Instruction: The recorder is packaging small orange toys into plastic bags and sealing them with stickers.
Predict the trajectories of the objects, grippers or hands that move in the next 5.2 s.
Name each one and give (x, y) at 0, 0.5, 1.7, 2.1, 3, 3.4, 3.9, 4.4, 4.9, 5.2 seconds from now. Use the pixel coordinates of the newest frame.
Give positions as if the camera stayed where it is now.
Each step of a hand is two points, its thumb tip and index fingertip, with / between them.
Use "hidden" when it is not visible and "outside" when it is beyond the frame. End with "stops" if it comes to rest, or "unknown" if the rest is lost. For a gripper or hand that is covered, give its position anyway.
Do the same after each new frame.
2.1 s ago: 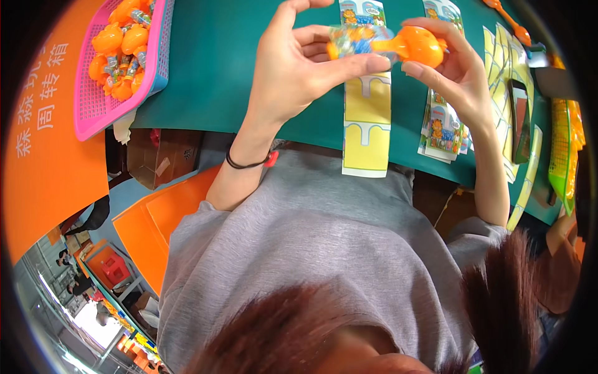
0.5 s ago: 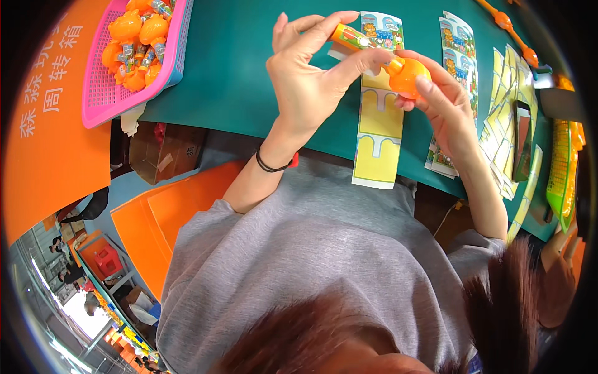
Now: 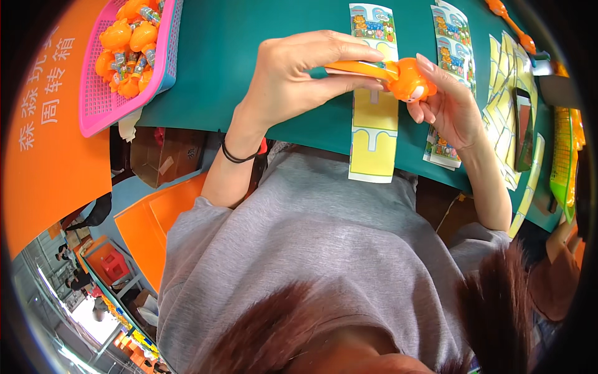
orange cat-head toy: (391, 75) (390, 75) (166, 35) (218, 90) stops
orange cat-head toy: (495, 7) (495, 7) (495, 7) (495, 7) (495, 7) (495, 7) (489, 3) (486, 0) outside (458, 69)
yellow sticker backing strip: (375, 103) (375, 103) (391, 99) (391, 117) (372, 113) (366, 118) (429, 185) (357, 46) (353, 77) (353, 77)
cartoon sticker label: (372, 23) (372, 23) (372, 23) (380, 41) (443, 15) (381, 40) (474, 145) outside hidden hidden
left hand: (364, 81)/(380, 56) (372, 77)/(373, 67) (375, 64)/(377, 56) (380, 73)/(385, 61) (383, 88)/(387, 81) (362, 50)/(364, 51) (410, 159)/(456, 147) (355, 25)/outside (382, 39)/outside (391, 43)/outside
right hand: (426, 54)/(397, 64) (416, 78)/(396, 58) (410, 37)/(409, 8) (393, 67)/(390, 55) (464, 14)/(457, 7) (385, 83)/(378, 61) outside unknown

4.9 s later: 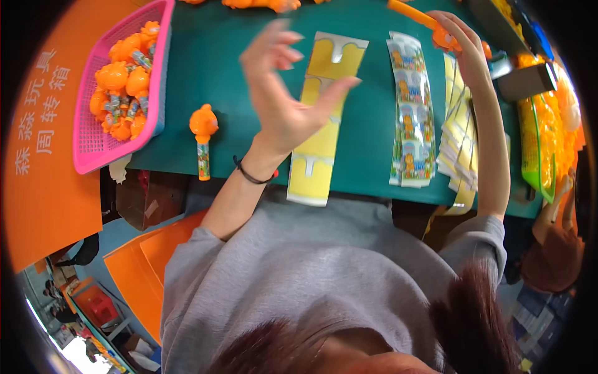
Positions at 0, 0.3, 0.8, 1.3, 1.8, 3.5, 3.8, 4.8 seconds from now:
orange cat-head toy: (434, 25) (414, 103) (361, 164) (378, 109) (368, 90) (368, 107) (367, 105) (365, 101)
yellow sticker backing strip: (322, 122) (322, 122) (338, 143) (368, 142) stops
cartoon sticker label: hidden hidden hidden hidden (317, 55) (364, 120) stops
left hand: (348, 83)/(299, 22) (357, 85)/(329, 9) (352, 75)/(340, 6) (384, 51)/outside (355, 113)/(312, 66) (356, 111)/(355, 112) (352, 114)/(349, 110) (359, 122)/(350, 110)
right hand: (449, 24)/(437, 17) (451, 81)/(409, 77) (375, 176)/(351, 149) (383, 106)/(370, 94) (395, 76)/(365, 67) (377, 69)/(359, 62) (379, 69)/(359, 61) (374, 71)/(357, 64)

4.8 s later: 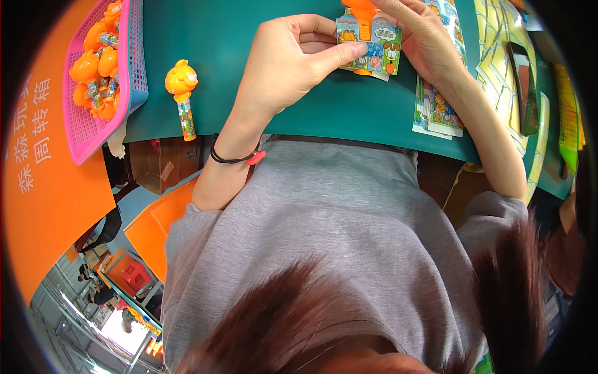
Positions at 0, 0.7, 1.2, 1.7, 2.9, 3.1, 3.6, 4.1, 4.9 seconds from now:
orange cat-head toy: (363, 21) (364, 22) (361, 18) (361, 14) (381, 12) outside (382, 2) (376, 2) (385, 5)
cartoon sticker label: (370, 49) (367, 50) (365, 49) (365, 45) (346, 30) outside outside outside outside
left hand: (363, 50)/(351, 37) (367, 49)/(353, 38) (367, 56)/(345, 38) (365, 52)/(330, 12) (373, 22)/outside (326, 14)/(303, 1) (334, 7)/(321, 12) (355, 12)/(328, 9) (352, 13)/(317, 8)
right hand: outside outside outside outside (445, 86)/(460, 29) (403, 7)/outside (400, 7)/outside (388, 6)/outside (385, 16)/outside

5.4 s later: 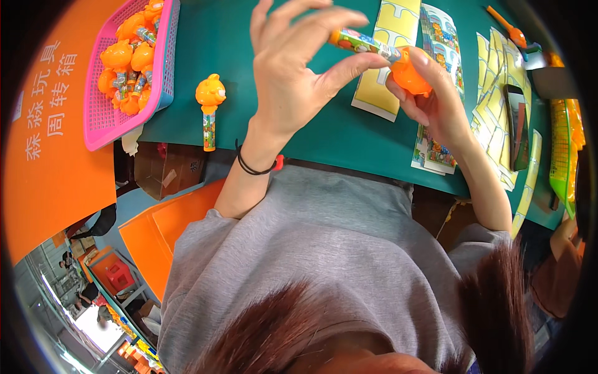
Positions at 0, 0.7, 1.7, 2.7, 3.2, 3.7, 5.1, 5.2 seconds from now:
orange cat-head toy: (209, 109) (209, 109) (209, 109) (191, 114) (91, 81) hidden hidden hidden
orange cat-head toy: (392, 58) (389, 60) (389, 72) (213, 107) (109, 72) hidden hidden hidden
yellow sticker backing strip: (387, 65) (387, 65) (387, 65) (387, 65) (387, 43) (437, 58) hidden hidden
cartoon sticker label: (364, 45) (363, 59) hidden (207, 123) hidden hidden hidden hidden
strip of cartoon stickers: (441, 70) (441, 70) (441, 70) (441, 70) (441, 70) (441, 70) (420, 71) (412, 65)
left hand: (379, 50)/(336, 2) (347, 74)/(359, 49) (381, 78)/(376, 90) (219, 124)/(197, 126) (110, 74)/(86, 84) (424, 3)/outside (406, 139)/(420, 125) (400, 133)/(413, 119)
right hand: (419, 53)/(389, 56) (410, 57)/(387, 44) (392, 88)/(382, 55) (408, 26)/outside (405, 13)/outside (463, 31)/outside (435, 142)/(437, 115) (426, 142)/(427, 115)

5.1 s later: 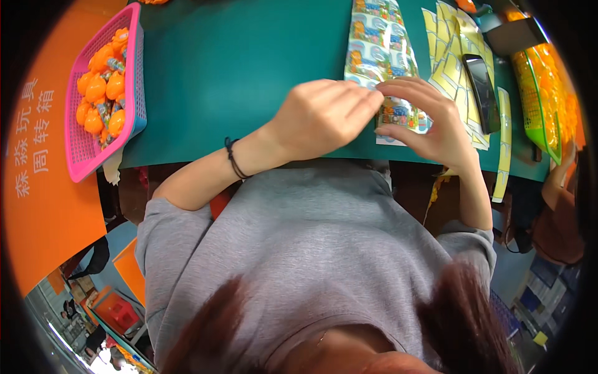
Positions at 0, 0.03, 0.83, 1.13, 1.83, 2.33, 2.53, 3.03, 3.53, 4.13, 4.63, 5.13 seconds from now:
strip of cartoon stickers: (366, 51) (356, 47) (302, 55) (301, 59) (306, 57) (304, 57) (301, 59) (306, 57) (298, 60) (298, 57) (280, 35) (280, 35)
cartoon sticker label: hidden hidden (310, 85) (316, 82) (318, 81) (321, 84) (318, 83) (319, 77) (317, 80) (324, 88) (308, 46) (302, 48)
left hand: (363, 116)/(373, 99) (356, 111)/(364, 95) (309, 111)/(323, 110) (317, 107)/(327, 103) (316, 107)/(327, 101) (311, 109)/(318, 105) (310, 105)/(318, 103) (312, 110)/(319, 102) (313, 111)/(321, 102) (314, 121)/(318, 113) (296, 66)/(303, 66) (292, 73)/(281, 55)
right hand: (392, 113)/(388, 86) (384, 114)/(378, 89) (331, 108)/(321, 92) (337, 98)/(327, 89) (330, 100)/(324, 90) (327, 107)/(320, 85) (327, 106)/(317, 85) (327, 101)/(318, 89) (330, 93)/(324, 85) (328, 74)/(327, 72) (327, 77)/(313, 71) outside

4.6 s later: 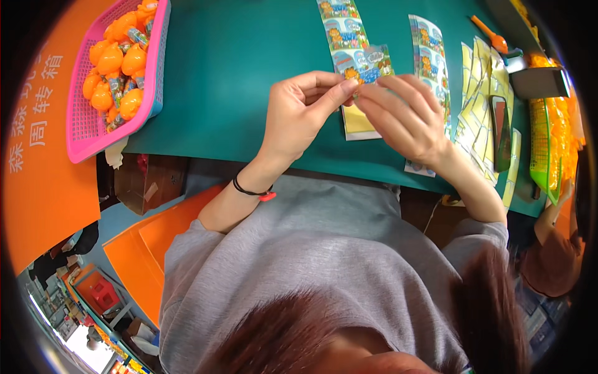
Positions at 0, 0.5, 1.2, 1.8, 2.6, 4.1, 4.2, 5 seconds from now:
orange cat-head toy: hidden outside outside (409, 64) (393, 76) (390, 76) (389, 75) (388, 81)
cartoon sticker label: (364, 65) (355, 65) outside (347, 36) (394, 101) (388, 105) (387, 105) (359, 97)
left hand: (349, 83)/(354, 83) (341, 88)/(332, 66) (331, 69)/(265, 20) (338, 72)/(333, 58) (376, 103)/(374, 96) (377, 113)/(364, 100) (379, 113)/(362, 99) (378, 111)/(355, 38)
right hand: (375, 100)/(367, 94) outside outside (444, 61)/(413, 38) (427, 53)/(392, 30) (417, 52)/(387, 39) (416, 53)/(389, 38) (410, 105)/(412, 54)

